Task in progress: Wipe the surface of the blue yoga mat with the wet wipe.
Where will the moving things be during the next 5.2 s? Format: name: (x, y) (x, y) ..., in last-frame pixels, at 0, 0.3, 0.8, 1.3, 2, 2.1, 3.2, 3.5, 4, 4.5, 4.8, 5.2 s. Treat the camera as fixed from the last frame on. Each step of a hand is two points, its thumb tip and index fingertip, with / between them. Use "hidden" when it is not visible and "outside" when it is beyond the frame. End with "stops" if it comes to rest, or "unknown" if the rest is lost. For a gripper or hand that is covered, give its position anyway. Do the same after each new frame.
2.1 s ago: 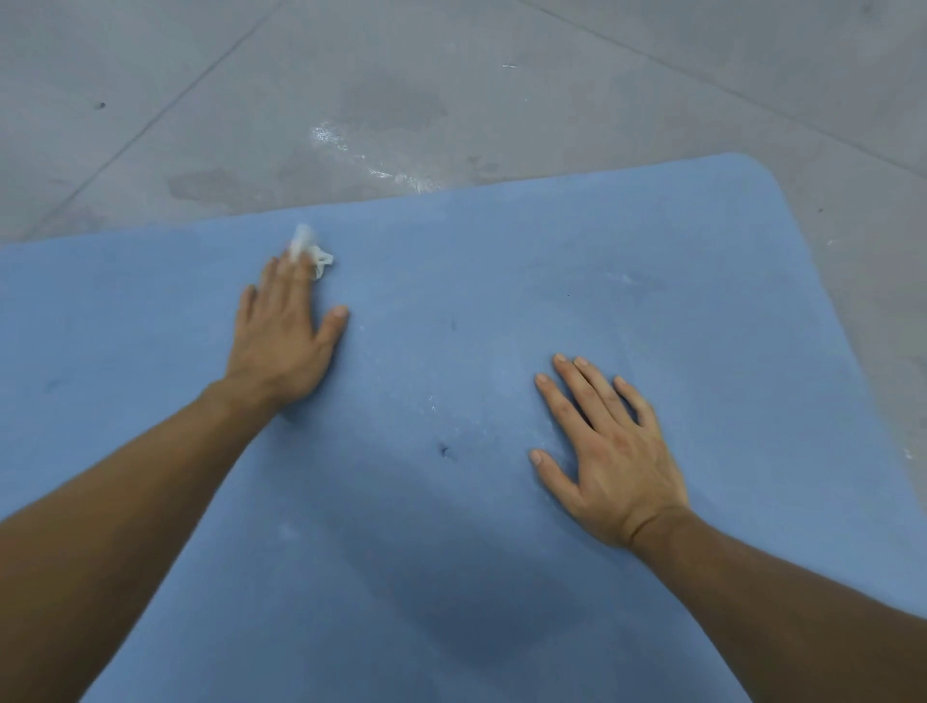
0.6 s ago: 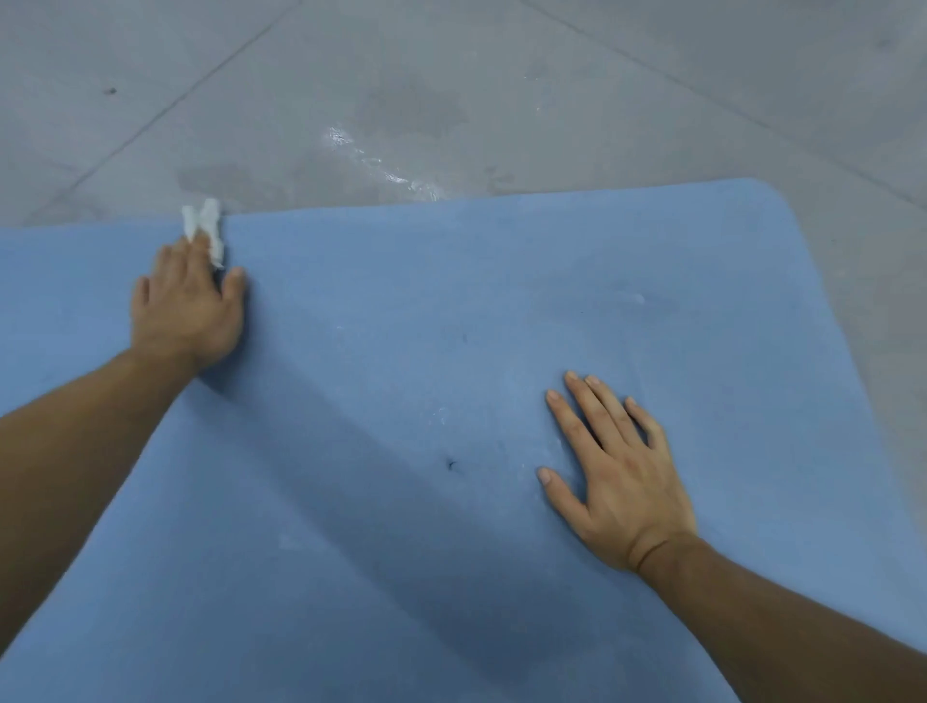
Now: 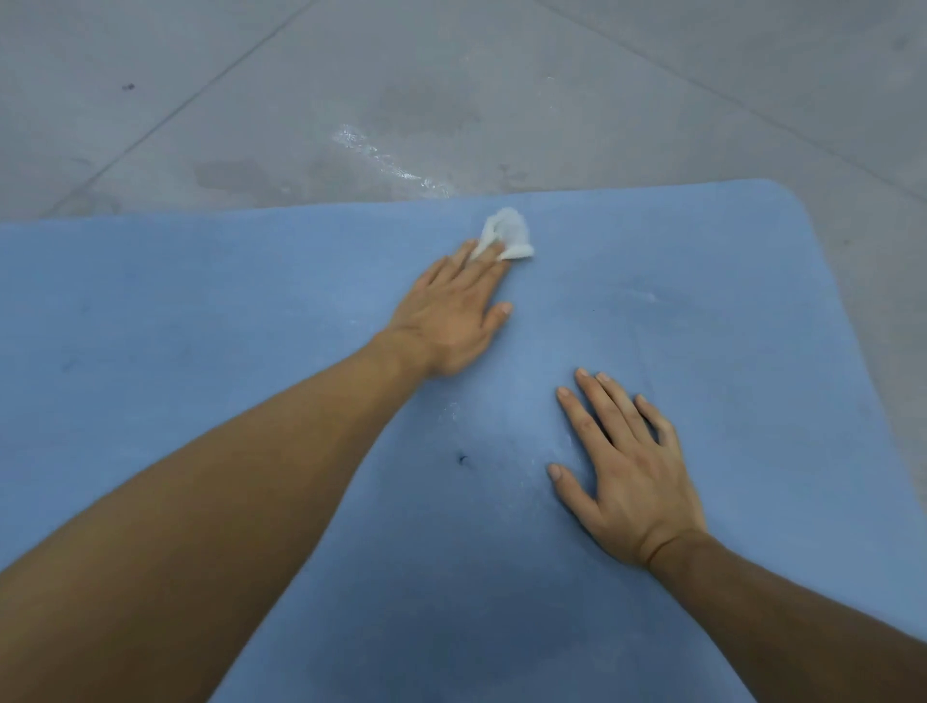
white wet wipe: (503, 238) (262, 237) (539, 369) (303, 400) (471, 427) (388, 422) outside (541, 666) outside (558, 544) outside (556, 581)
left hand: (503, 300)/(502, 247) (297, 293)/(259, 255) (539, 457)/(534, 391) (339, 479)/(304, 416) (460, 525)/(445, 450) (390, 518)/(375, 444) outside outside/(501, 648) outside (517, 635)/(536, 535) outside (498, 634)/(510, 547)
right hand: (561, 461)/(573, 388) (560, 461)/(572, 388) (556, 460)/(574, 388) (619, 487)/(651, 412) (669, 553)/(697, 477) (669, 552)/(697, 476) (628, 582)/(643, 501) (627, 582)/(644, 500) (628, 584)/(646, 500) (630, 588)/(645, 500) (629, 584)/(647, 501) (641, 588)/(646, 501)

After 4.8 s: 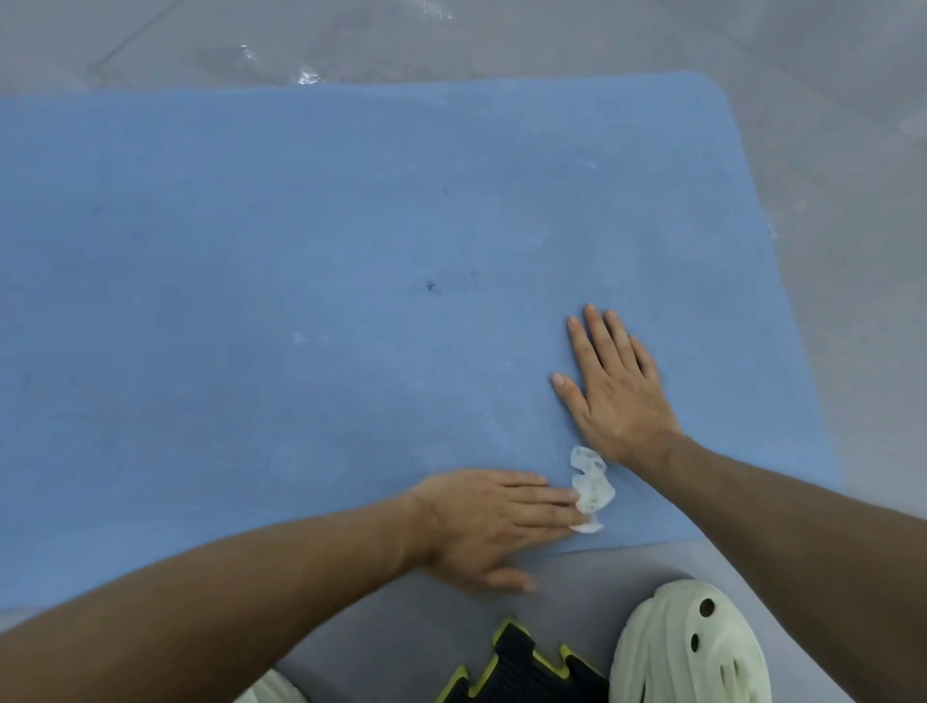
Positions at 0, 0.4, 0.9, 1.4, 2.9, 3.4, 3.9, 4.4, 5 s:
white wet wipe: (589, 488) (505, 369) (528, 465) (414, 360) (483, 373) (497, 316) (558, 344) (548, 348) (714, 318)
left hand: (537, 568)/(571, 504) (457, 399)/(470, 354) (478, 539)/(511, 478) (359, 408)/(377, 346) (452, 410)/(471, 364) (506, 389)/(504, 330) (559, 410)/(585, 400) (471, 339)/(471, 294) (530, 356)/(533, 311)
right hand: (562, 373)/(581, 318) (570, 373)/(580, 318) (575, 371)/(584, 319) (568, 373)/(581, 320) (566, 372)/(582, 317) (565, 373)/(581, 319) (568, 419)/(602, 344) (499, 414)/(512, 351) (649, 360)/(695, 324)

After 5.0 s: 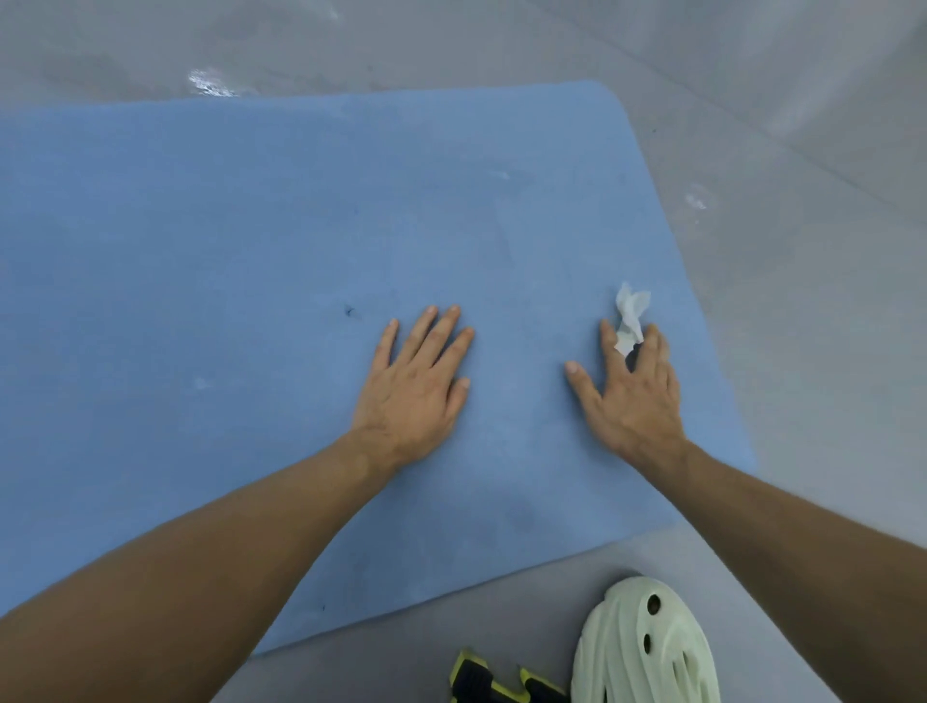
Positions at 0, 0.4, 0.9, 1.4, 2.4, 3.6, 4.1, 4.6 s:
white wet wipe: (630, 319) (495, 395) (623, 359) (594, 406) (706, 410) (569, 408) (682, 319) (461, 356)
left hand: (460, 375)/(459, 328) (466, 379)/(462, 329) (467, 379)/(462, 327) (470, 369)/(471, 320) (540, 362)/(540, 317) (473, 302)/(459, 249) (447, 287)/(436, 238) (434, 278)/(433, 234)
right hand: (576, 365)/(615, 325) (482, 467)/(501, 394) (591, 414)/(623, 350) (576, 457)/(603, 403) (676, 445)/(718, 404) (511, 480)/(558, 404) (636, 344)/(691, 314) (443, 431)/(462, 351)

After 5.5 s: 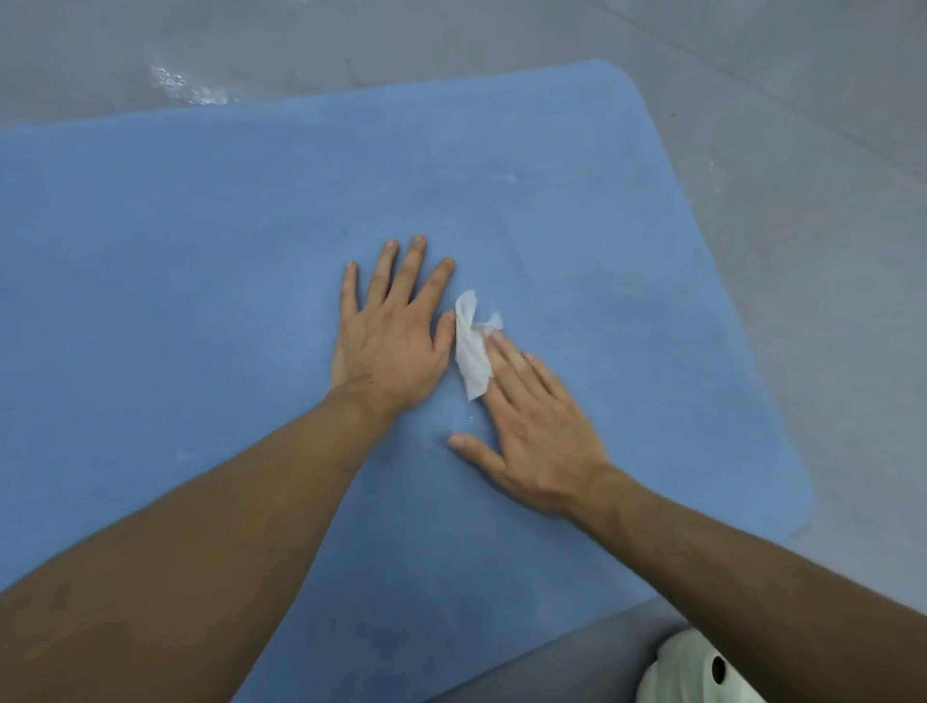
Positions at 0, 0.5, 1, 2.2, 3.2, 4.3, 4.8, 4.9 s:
white wet wipe: (474, 344) (654, 250) (673, 275) (620, 182) (444, 188) (483, 166) (497, 173) (451, 212)
left hand: (444, 308)/(438, 256) (446, 306)/(439, 251) (440, 298)/(423, 245) (403, 251)/(377, 196) (395, 248)/(373, 193) stops
right hand: (455, 427)/(480, 342) (606, 293)/(661, 251) (645, 316)/(680, 268) (578, 219)/(627, 179) (448, 246)/(450, 183) (490, 209)/(474, 144) (485, 234)/(502, 160) (458, 270)/(459, 204)

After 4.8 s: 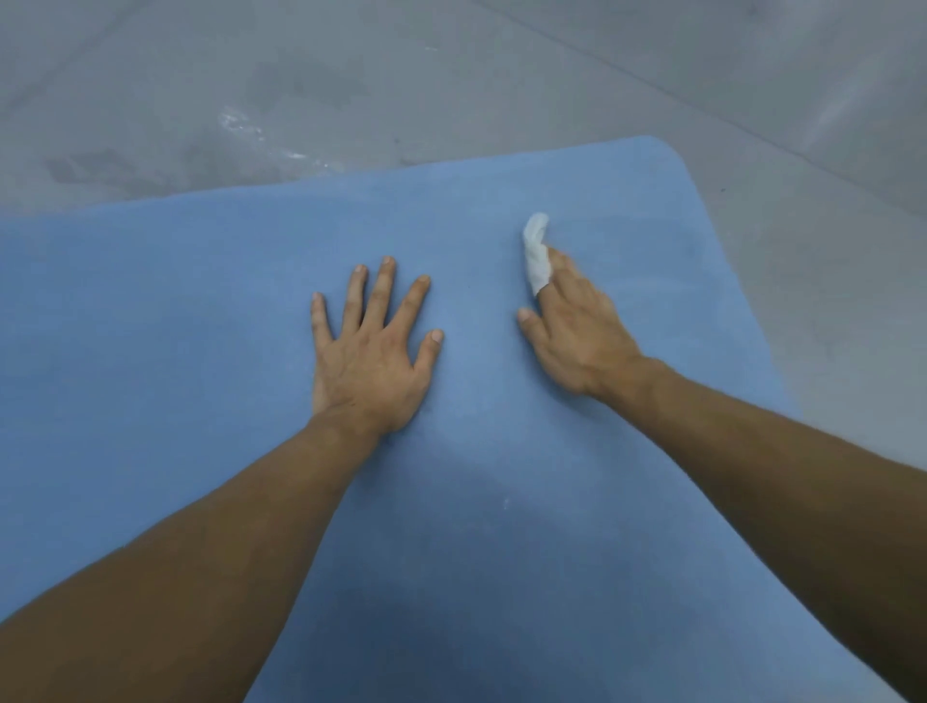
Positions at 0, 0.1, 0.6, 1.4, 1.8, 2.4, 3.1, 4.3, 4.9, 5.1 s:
white wet wipe: (537, 255) (490, 294) (555, 321) (512, 410) (443, 493) (420, 534) (460, 522) (441, 489) (325, 599) (360, 450)
left hand: (431, 330)/(414, 274) (430, 328)/(416, 273) (427, 356)/(410, 299) (367, 444)/(362, 382) (348, 478)/(343, 401) (346, 482)/(337, 401) (345, 484)/(338, 402) (333, 497)/(325, 413) (243, 515)/(230, 442) (205, 534)/(188, 459)
right hand: (523, 315)/(543, 242) (494, 353)/(499, 285) (539, 383)/(562, 312) (518, 471)/(521, 387) (468, 559)/(456, 475) (440, 613)/(431, 520) (468, 608)/(459, 505) (450, 549)/(444, 457) outside/(328, 583) (377, 508)/(354, 426)

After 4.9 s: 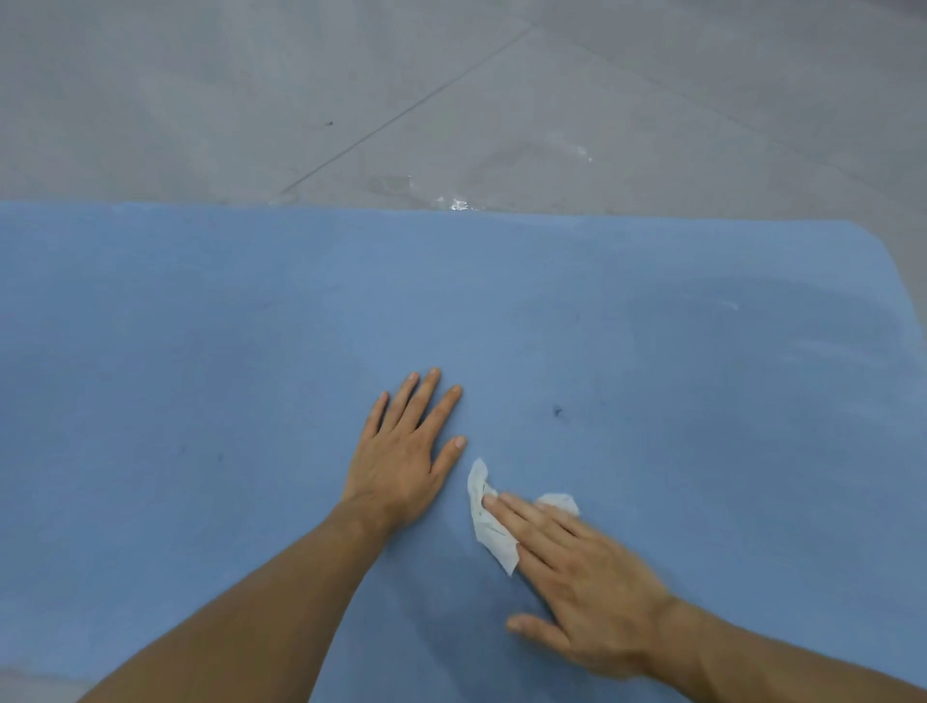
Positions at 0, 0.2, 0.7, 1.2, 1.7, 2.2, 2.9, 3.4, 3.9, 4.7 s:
white wet wipe: (497, 519) (549, 413) (460, 488) (544, 331) (415, 428) (395, 404) (541, 342) (437, 658) (570, 441) (685, 446)
left hand: (456, 434)/(452, 382) (428, 438)/(423, 386) (410, 445)/(397, 393) (371, 464)/(356, 411) (356, 467)/(342, 418) (348, 466)/(342, 419) (355, 466)/(349, 417) (393, 468)/(387, 416) (435, 473)/(437, 420) (509, 479)/(504, 418)
right hand: (506, 607)/(500, 508) (554, 461)/(546, 395) (463, 573)/(461, 478) (529, 374)/(546, 321) (436, 476)/(416, 415) (412, 464)/(401, 397) (547, 387)/(527, 326) (479, 696)/(441, 621) (577, 509)/(569, 430) (697, 507)/(693, 441)

